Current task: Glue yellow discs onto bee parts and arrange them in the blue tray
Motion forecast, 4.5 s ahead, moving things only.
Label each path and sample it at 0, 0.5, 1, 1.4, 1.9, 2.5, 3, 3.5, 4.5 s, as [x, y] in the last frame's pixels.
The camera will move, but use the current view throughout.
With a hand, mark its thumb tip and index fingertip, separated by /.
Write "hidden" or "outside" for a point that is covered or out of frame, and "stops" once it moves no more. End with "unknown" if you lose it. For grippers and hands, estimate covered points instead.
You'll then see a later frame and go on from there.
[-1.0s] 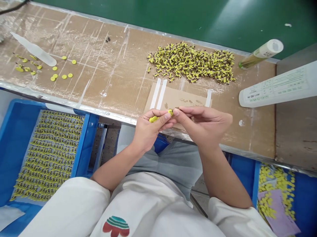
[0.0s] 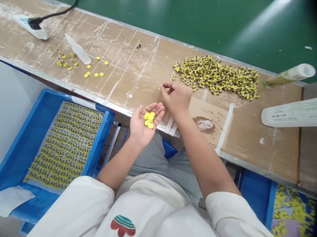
yellow and brown bee part: [170, 95] [160, 85] stops
handful of yellow discs: [149, 119] [145, 116] [151, 117] [164, 132] [170, 131] [178, 131] [173, 116] [174, 110] [173, 113]
yellow disc: hidden hidden hidden [176, 126] [184, 126] [185, 118] [180, 105] [184, 102] [183, 105]
yellow and brown bee part: hidden hidden hidden hidden hidden hidden hidden [215, 97] [221, 122]
left hand: [144, 104]/[155, 104] [140, 103]/[148, 102] [145, 106]/[154, 106] [169, 117]/[180, 120] [183, 124]/[186, 124] [186, 118]/[185, 115] [179, 104]/[181, 101] [184, 103]/[184, 98] [183, 104]/[183, 102]
right hand: [163, 87]/[162, 86] [160, 89]/[163, 83] [156, 126]/[154, 124] [182, 136]/[189, 133] [186, 132]/[197, 127] [194, 128]/[199, 119] [216, 97]/[218, 90] [214, 100]/[213, 94] [220, 124]/[227, 120]

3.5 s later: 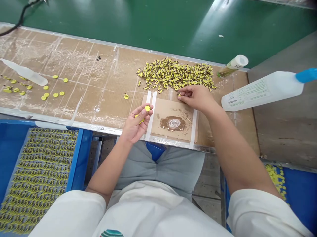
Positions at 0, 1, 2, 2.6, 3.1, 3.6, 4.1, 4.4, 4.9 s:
handful of yellow discs: [140, 118] [140, 121] [139, 120] [139, 122] [149, 131] [149, 131] [148, 132] [144, 134] [138, 133]
yellow disc: [147, 109] [147, 112] [147, 111] [150, 114] [164, 124] [163, 124] [163, 125] [159, 122] [155, 122]
yellow and brown bee part: [179, 96] [183, 120] [182, 120] [194, 121] [169, 123] [167, 124] [166, 126] [161, 123] [157, 122]
left hand: [147, 109]/[147, 105] [146, 111]/[147, 108] [147, 112]/[147, 108] [150, 116]/[150, 111] [163, 125]/[164, 119] [163, 125]/[163, 119] [164, 127]/[163, 120] [161, 126]/[160, 119] [157, 126]/[156, 120]
right hand: [179, 99]/[178, 93] [184, 122]/[187, 118] [183, 124]/[182, 119] [196, 121]/[203, 118] [174, 123]/[177, 119] [170, 126]/[175, 120] [168, 128]/[171, 124] [164, 125]/[167, 122] [159, 121]/[162, 118]

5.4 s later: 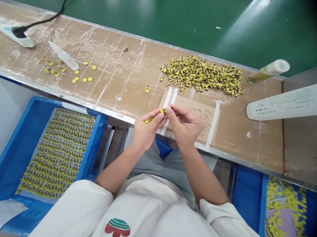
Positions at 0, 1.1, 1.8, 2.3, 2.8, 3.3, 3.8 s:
handful of yellow discs: [148, 121] [136, 119] [144, 123] [148, 126] [151, 128] [143, 119] [147, 116]
yellow disc: [162, 111] [151, 93] stops
yellow and brown bee part: [164, 110] [152, 90] stops
yellow disc: hidden hidden hidden [157, 121] [154, 116] [153, 112] [158, 110]
left hand: [165, 113]/[163, 108] [130, 107]/[141, 102] [144, 112]/[154, 107] [150, 116]/[156, 112] [154, 114]/[153, 111] [154, 114]/[151, 105] [158, 113]/[157, 106]
right hand: [167, 111]/[171, 105] [146, 111]/[147, 105] [147, 125]/[148, 119] [157, 123]/[162, 116] [177, 113]/[181, 111] [181, 94]/[180, 90] [187, 94]/[185, 91]

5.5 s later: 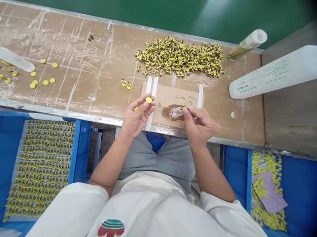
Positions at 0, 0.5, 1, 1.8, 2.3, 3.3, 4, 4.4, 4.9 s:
handful of yellow discs: [138, 110] [138, 109] [140, 115] [150, 123] [149, 123] [144, 123] [124, 119] [119, 119] [116, 118]
yellow disc: [149, 100] [149, 99] [154, 106] [166, 115] [166, 115] [160, 114] [137, 109] [131, 90] [132, 90]
yellow and brown bee part: [182, 110] [184, 109] [200, 109] [172, 113] [171, 114] [162, 115] [139, 107] [133, 88] [134, 88]
left hand: [149, 102]/[149, 95] [149, 102]/[148, 95] [154, 108]/[154, 103] [166, 116]/[168, 110] [167, 116]/[168, 111] [161, 114]/[162, 110] [137, 110]/[136, 111] [110, 103]/[123, 103] [108, 104]/[118, 101]
right hand: [184, 111]/[188, 108] [185, 112]/[186, 109] [204, 108]/[209, 106] [176, 113]/[181, 109] [174, 115]/[179, 110] [166, 114]/[168, 111] [141, 108]/[143, 102] [135, 88]/[137, 84] [133, 90]/[135, 87]

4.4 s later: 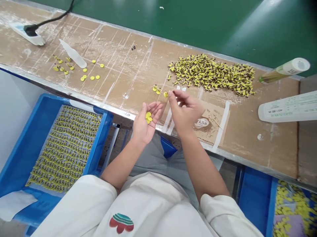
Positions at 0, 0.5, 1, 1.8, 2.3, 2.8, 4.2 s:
handful of yellow discs: [149, 117] [146, 116] [149, 117] [159, 120] [169, 133] [172, 129] [165, 110]
yellow disc: hidden hidden hidden hidden [178, 123] [181, 119] [176, 105]
left hand: [145, 102]/[155, 104] [142, 103]/[152, 102] [144, 104]/[156, 102] [157, 109]/[167, 109] [177, 119]/[181, 117] [181, 118]/[182, 117] [178, 106]/[175, 100]
right hand: [171, 93]/[172, 91] [162, 95]/[164, 92] [154, 123]/[155, 115] [165, 125]/[161, 123] [185, 128]/[189, 121] [189, 124]/[192, 115] [233, 100]/[228, 99]

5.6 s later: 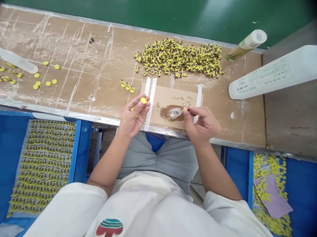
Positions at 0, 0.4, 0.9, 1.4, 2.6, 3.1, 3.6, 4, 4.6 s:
handful of yellow discs: [136, 114] [135, 112] [134, 112] [134, 111] [147, 124] [146, 123] [145, 123] [138, 126] [129, 126]
yellow disc: [144, 101] [144, 101] [143, 101] [144, 101] [163, 116] [162, 115] [159, 115] [152, 114] [144, 115]
yellow and brown bee part: [185, 109] [181, 110] [184, 108] [182, 110] [167, 114] [164, 115] [162, 116] [154, 116] [146, 116]
left hand: [143, 101]/[141, 96] [143, 102]/[142, 96] [143, 102]/[143, 96] [143, 101]/[142, 97] [161, 115]/[165, 110] [161, 114]/[163, 110] [159, 114]/[161, 111] [154, 115]/[155, 111] [146, 115]/[149, 110]
right hand: [184, 112]/[187, 108] [182, 113]/[183, 109] [186, 112]/[186, 107] [183, 112]/[185, 107] [171, 115]/[175, 110] [169, 117]/[171, 111] [165, 117]/[167, 112] [158, 115]/[158, 112] [148, 113]/[151, 109]

